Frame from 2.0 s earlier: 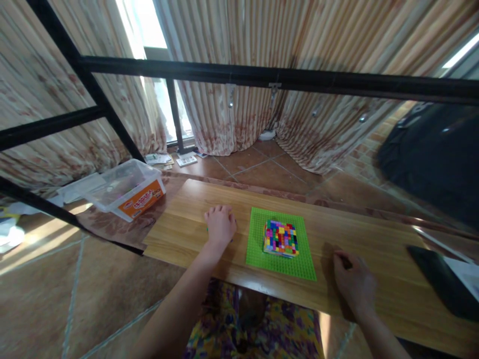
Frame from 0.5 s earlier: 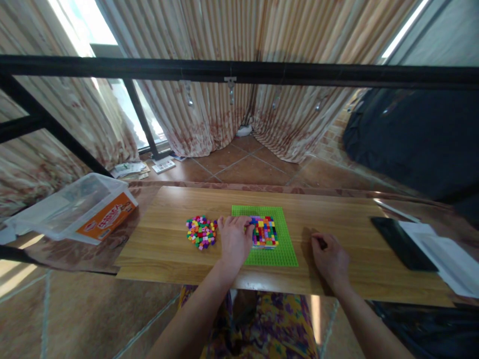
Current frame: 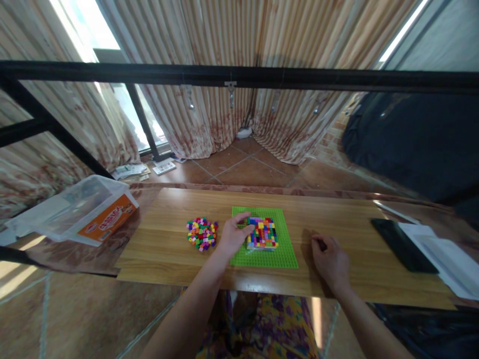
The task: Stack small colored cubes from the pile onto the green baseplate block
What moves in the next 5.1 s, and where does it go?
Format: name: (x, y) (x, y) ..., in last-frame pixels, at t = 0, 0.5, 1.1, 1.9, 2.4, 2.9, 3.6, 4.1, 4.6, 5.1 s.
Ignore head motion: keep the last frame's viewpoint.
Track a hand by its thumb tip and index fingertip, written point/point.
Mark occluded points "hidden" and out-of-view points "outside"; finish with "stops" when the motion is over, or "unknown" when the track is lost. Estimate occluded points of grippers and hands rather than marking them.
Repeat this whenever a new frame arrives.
small dark blue cube: hidden hidden hidden (241, 227) (249, 226) (249, 225) (250, 225) (251, 221) (253, 221) hidden
left hand: (252, 227)/(252, 215) (253, 228)/(255, 217) (214, 223)/(214, 224) (238, 230)/(243, 230) (246, 228)/(251, 226) (249, 228)/(250, 225) (247, 228)/(247, 221) (249, 221)/(254, 214) (249, 221)/(254, 217) (215, 255)/(219, 250)

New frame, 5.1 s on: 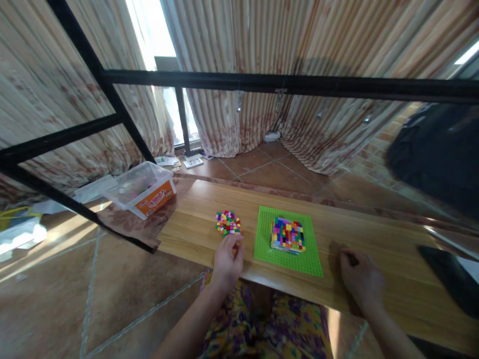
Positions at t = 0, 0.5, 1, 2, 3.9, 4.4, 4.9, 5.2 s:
small yellow cube: hidden hidden (218, 227) (290, 225) hidden hidden hidden hidden
left hand: (241, 245)/(245, 241) (216, 238)/(219, 235) (216, 231)/(220, 231) (287, 229)/(293, 229) (290, 244)/(292, 234) (243, 241)/(246, 237) (238, 239)/(239, 235) (237, 238)/(240, 236)
right hand: (343, 254)/(341, 253) (342, 253)/(339, 252) (346, 247)/(343, 247) (359, 226)/(360, 226) (361, 231)/(362, 229) unknown

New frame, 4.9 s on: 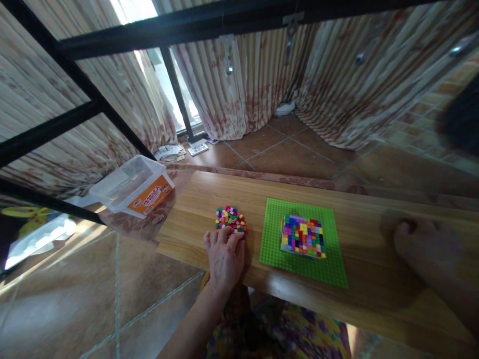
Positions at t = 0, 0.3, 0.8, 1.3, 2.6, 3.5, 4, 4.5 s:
small magenta cube: hidden (241, 234) (275, 236) (300, 228) hidden hidden hidden hidden
left hand: (241, 240)/(243, 235) (241, 239)/(243, 236) (271, 240)/(276, 239) (298, 232)/(301, 234) (295, 239)/(305, 234) (252, 243)/(257, 238) (224, 238)/(227, 228) (227, 236)/(226, 230)

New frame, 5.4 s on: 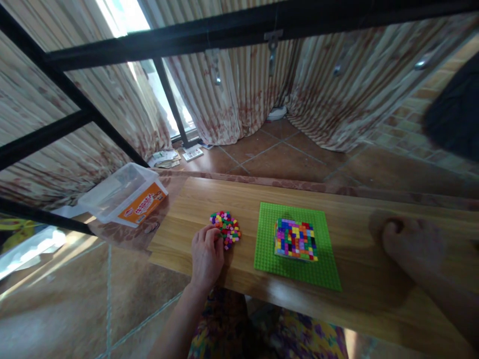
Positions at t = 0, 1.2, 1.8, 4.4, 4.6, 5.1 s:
small green cube: (220, 235) (290, 233) (288, 232) hidden hidden hidden
small dark green cube: hidden (221, 244) (221, 244) (221, 247) (229, 250) (273, 240)
left hand: (220, 238)/(222, 234) (286, 238)/(295, 236) (282, 232)/(288, 221) (220, 250)/(223, 249) (231, 251)/(233, 249) (269, 240)/(274, 241)

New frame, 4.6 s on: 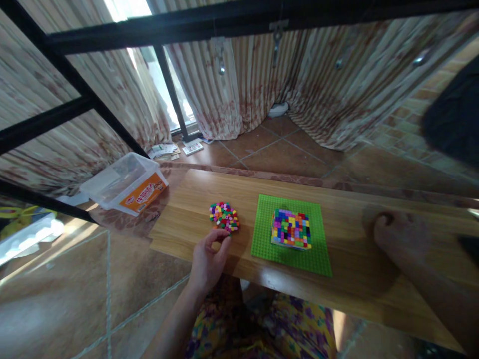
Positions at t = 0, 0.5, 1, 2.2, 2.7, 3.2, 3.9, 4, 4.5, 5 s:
small dark green cube: (228, 236) (270, 227) (282, 220) (279, 223) hidden hidden hidden hidden hidden hidden
small pink cube: (225, 235) (225, 235) (225, 235) (225, 235) (224, 238) (223, 235) (267, 226) (272, 223) (276, 221) (274, 216)
left hand: (229, 238)/(231, 236) (266, 228)/(271, 229) (277, 223)/(282, 223) (279, 225)/(274, 210) (221, 241)/(222, 239) (223, 237)/(224, 238) (266, 225)/(269, 228) (271, 223)/(274, 226) (276, 221)/(278, 222) (275, 215)/(274, 214)

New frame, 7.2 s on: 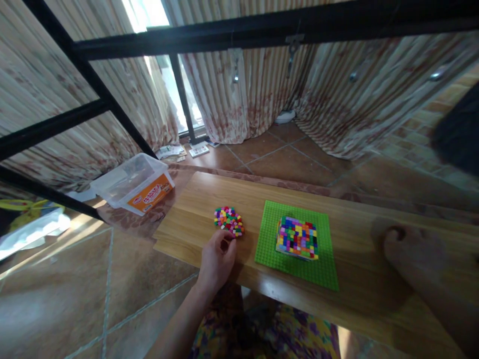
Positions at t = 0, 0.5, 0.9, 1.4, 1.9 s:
small purple cube: (232, 238) (289, 238) (301, 234) (302, 234) hidden
left hand: (234, 240)/(236, 240) (284, 241)/(290, 240) (298, 236)/(302, 240) (299, 236)/(304, 241) (291, 244)/(299, 237)

